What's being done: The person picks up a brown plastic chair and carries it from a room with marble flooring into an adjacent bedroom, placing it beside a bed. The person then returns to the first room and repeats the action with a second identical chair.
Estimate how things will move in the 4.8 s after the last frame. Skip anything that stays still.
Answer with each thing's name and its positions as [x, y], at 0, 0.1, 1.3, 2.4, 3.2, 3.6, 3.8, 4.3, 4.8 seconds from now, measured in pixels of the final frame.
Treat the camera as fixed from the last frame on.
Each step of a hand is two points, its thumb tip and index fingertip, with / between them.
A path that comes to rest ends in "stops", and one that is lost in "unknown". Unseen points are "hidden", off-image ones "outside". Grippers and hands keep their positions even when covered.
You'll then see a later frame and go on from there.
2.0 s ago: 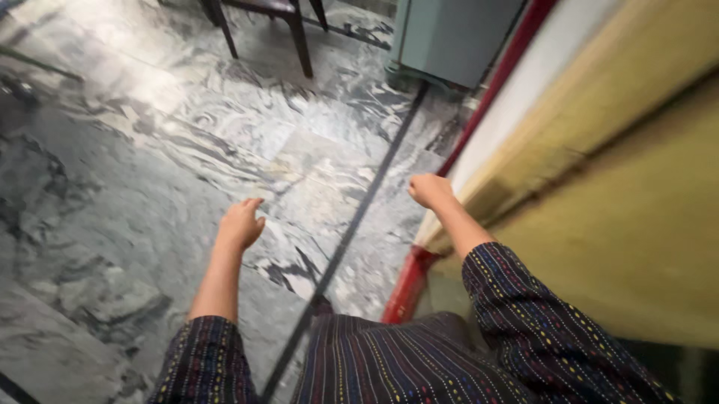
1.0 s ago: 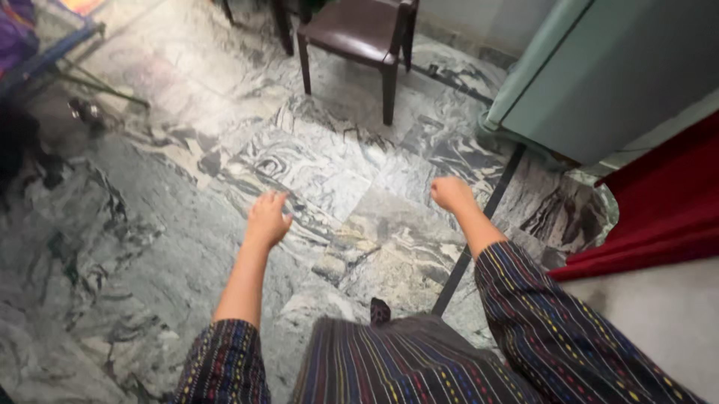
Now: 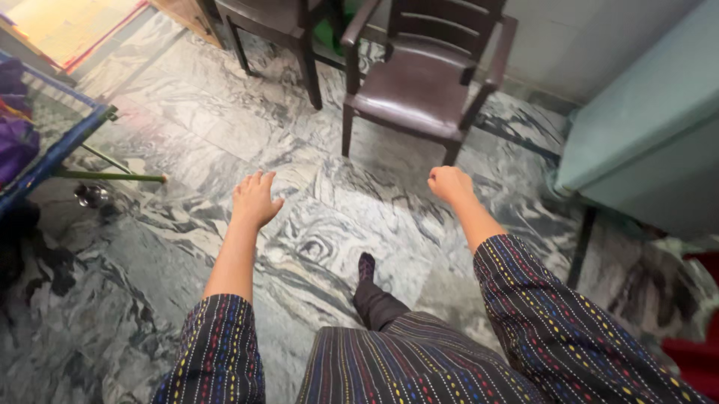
brown plastic armchair: [270, 13] [270, 13] [270, 13] [270, 13] [296, 12] [294, 10] [289, 2] [289, 5] outside
left hand: [281, 201]/[271, 172] [273, 176]/[264, 148] outside outside outside outside outside outside outside
right hand: [431, 181]/[433, 178] [419, 152]/[419, 151] outside outside outside outside outside outside outside

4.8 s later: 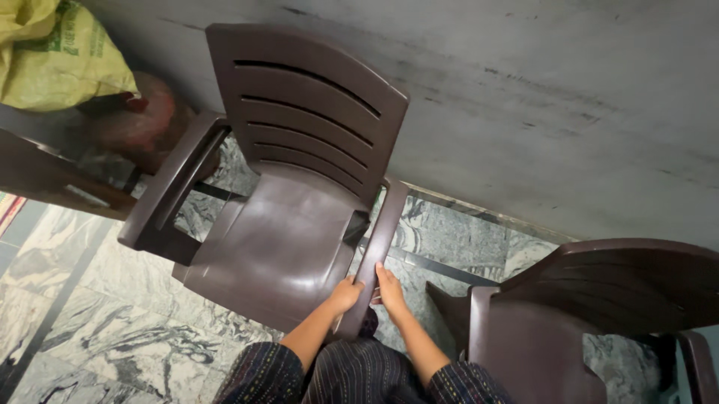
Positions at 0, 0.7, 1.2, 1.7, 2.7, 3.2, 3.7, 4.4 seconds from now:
brown plastic armchair: [292, 208] [293, 212] [292, 218] [291, 221] [291, 214] [293, 215] [289, 220] [285, 230]
left hand: [361, 282]/[362, 282] [156, 205]/[138, 176] [159, 221]/[152, 209] [149, 220]/[141, 217] [135, 214]/[137, 215] [136, 214]/[134, 210] [109, 239]/[111, 236] [75, 264]/[82, 259]
right hand: [380, 268]/[372, 278] [348, 271]/[380, 275] [337, 280]/[359, 286] [349, 287]/[368, 296] [369, 277]/[369, 287] [374, 276]/[383, 289] [377, 299]/[380, 311] [391, 320]/[392, 332]

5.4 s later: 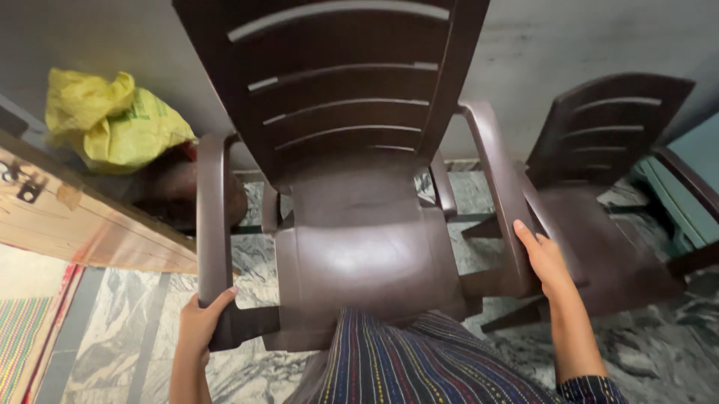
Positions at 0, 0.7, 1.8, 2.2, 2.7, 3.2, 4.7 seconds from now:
brown plastic armchair: [359, 219] [401, 284] [405, 393] [413, 377] outside outside outside
left hand: [233, 291]/[225, 296] outside outside outside outside outside outside
right hand: [520, 225]/[515, 241] [586, 274]/[578, 280] outside/[623, 398] outside/[613, 376] outside outside outside

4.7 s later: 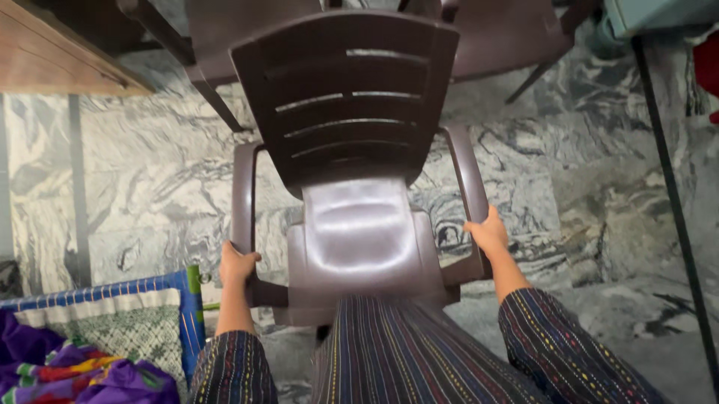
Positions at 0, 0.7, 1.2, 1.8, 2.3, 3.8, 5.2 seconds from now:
brown plastic armchair: [355, 208] [361, 221] [374, 216] [397, 204] [426, 211] [550, 255] [590, 353]
left hand: [259, 258]/[233, 247] [262, 275]/[234, 263] [273, 268]/[243, 253] [301, 249]/[271, 218] [316, 242]/[295, 205] [459, 209]/[456, 179] [517, 268]/[544, 246]
right hand: [465, 227]/[484, 206] [464, 243]/[492, 228] [477, 250]/[508, 234] [492, 255]/[525, 240] [508, 281]/[536, 267] [569, 371]/[585, 394] outside

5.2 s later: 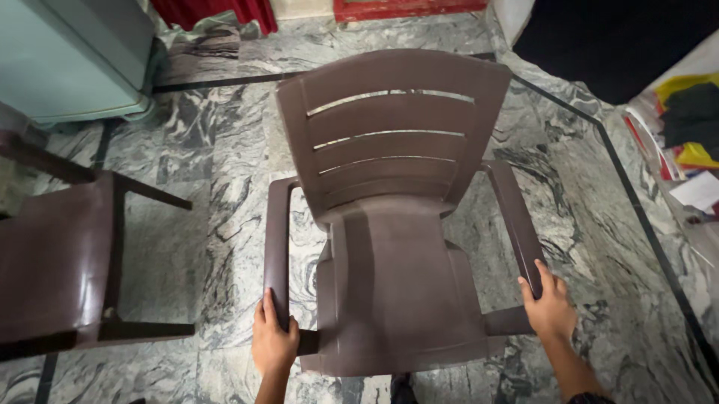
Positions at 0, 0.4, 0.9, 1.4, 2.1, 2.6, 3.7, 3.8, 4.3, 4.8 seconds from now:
brown plastic armchair: [391, 241] [396, 227] [411, 205] [415, 201] [402, 174] [375, 171] [420, 123] [420, 116] [422, 126] [422, 140]
left hand: [292, 318]/[265, 289] [308, 312]/[278, 288] [347, 299]/[316, 281] [354, 299]/[322, 280] [304, 72]/[286, 20] [312, 92]/[302, 60] [371, 6]/outside [374, 3]/outside [325, 177]/[331, 149] [319, 175]/[320, 145]
right hand: [521, 282]/[540, 261] [526, 258]/[547, 239] [539, 209]/[556, 188] [544, 208]/[553, 192] [302, 201]/[311, 166] [324, 71]/[308, 38] [394, 3]/outside outside [505, 177]/[528, 151] [530, 222]/[538, 202]

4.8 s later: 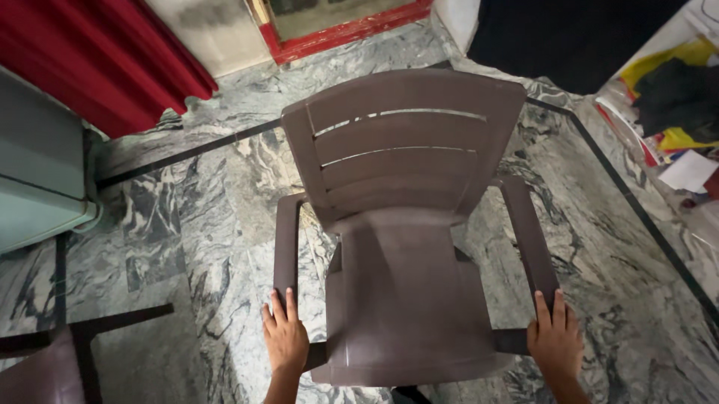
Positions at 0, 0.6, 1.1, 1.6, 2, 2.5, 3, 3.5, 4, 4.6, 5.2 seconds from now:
brown plastic armchair: [399, 247] [412, 228] [416, 196] [418, 185] [412, 183] [408, 182] [413, 165] [424, 125] [417, 110] [409, 91] [400, 65]
left hand: [294, 323]/[287, 290] [326, 320]/[315, 291] [369, 298]/[350, 274] [371, 289]/[351, 263] [361, 275]/[344, 256] [364, 286]/[347, 269] [358, 272]/[348, 251] [345, 190]/[340, 164] [336, 171]/[324, 147] [345, 152]/[331, 130] [351, 128]/[336, 110]
right hand: [538, 320]/[541, 295] [551, 263]/[549, 235] [543, 189]/[553, 155] [537, 173]/[552, 147] [539, 174]/[543, 141] [537, 170]/[542, 140] [535, 164]/[544, 136] [531, 141]/[548, 117] [525, 138]/[543, 114] [520, 104]/[533, 76] [504, 63]/[512, 38]

